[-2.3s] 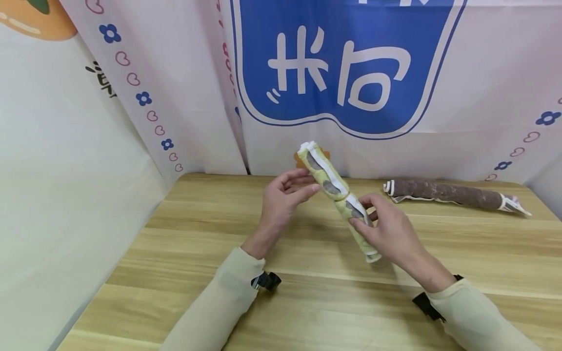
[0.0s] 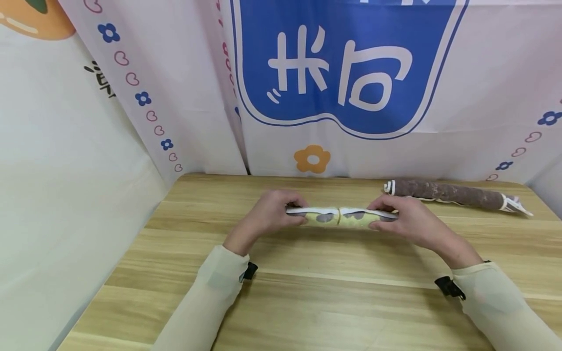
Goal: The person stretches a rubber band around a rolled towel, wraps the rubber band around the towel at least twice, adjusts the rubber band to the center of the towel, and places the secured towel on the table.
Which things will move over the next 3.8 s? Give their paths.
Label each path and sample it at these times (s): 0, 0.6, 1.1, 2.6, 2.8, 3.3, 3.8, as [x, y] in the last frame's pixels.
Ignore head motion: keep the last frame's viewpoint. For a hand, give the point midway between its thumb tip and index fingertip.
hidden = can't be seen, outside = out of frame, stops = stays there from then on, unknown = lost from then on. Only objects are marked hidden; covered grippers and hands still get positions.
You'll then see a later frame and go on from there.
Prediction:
yellow patterned rolled towel with rubber band: [339, 217] [347, 218] [372, 216] [429, 213] [432, 214] [444, 213] [449, 215]
left hand: [299, 217] [305, 218] [329, 216] [383, 213] [386, 213] [397, 213] [403, 212]
right hand: [360, 221] [368, 219] [393, 216] [450, 213] [454, 213] [468, 214] [485, 216]

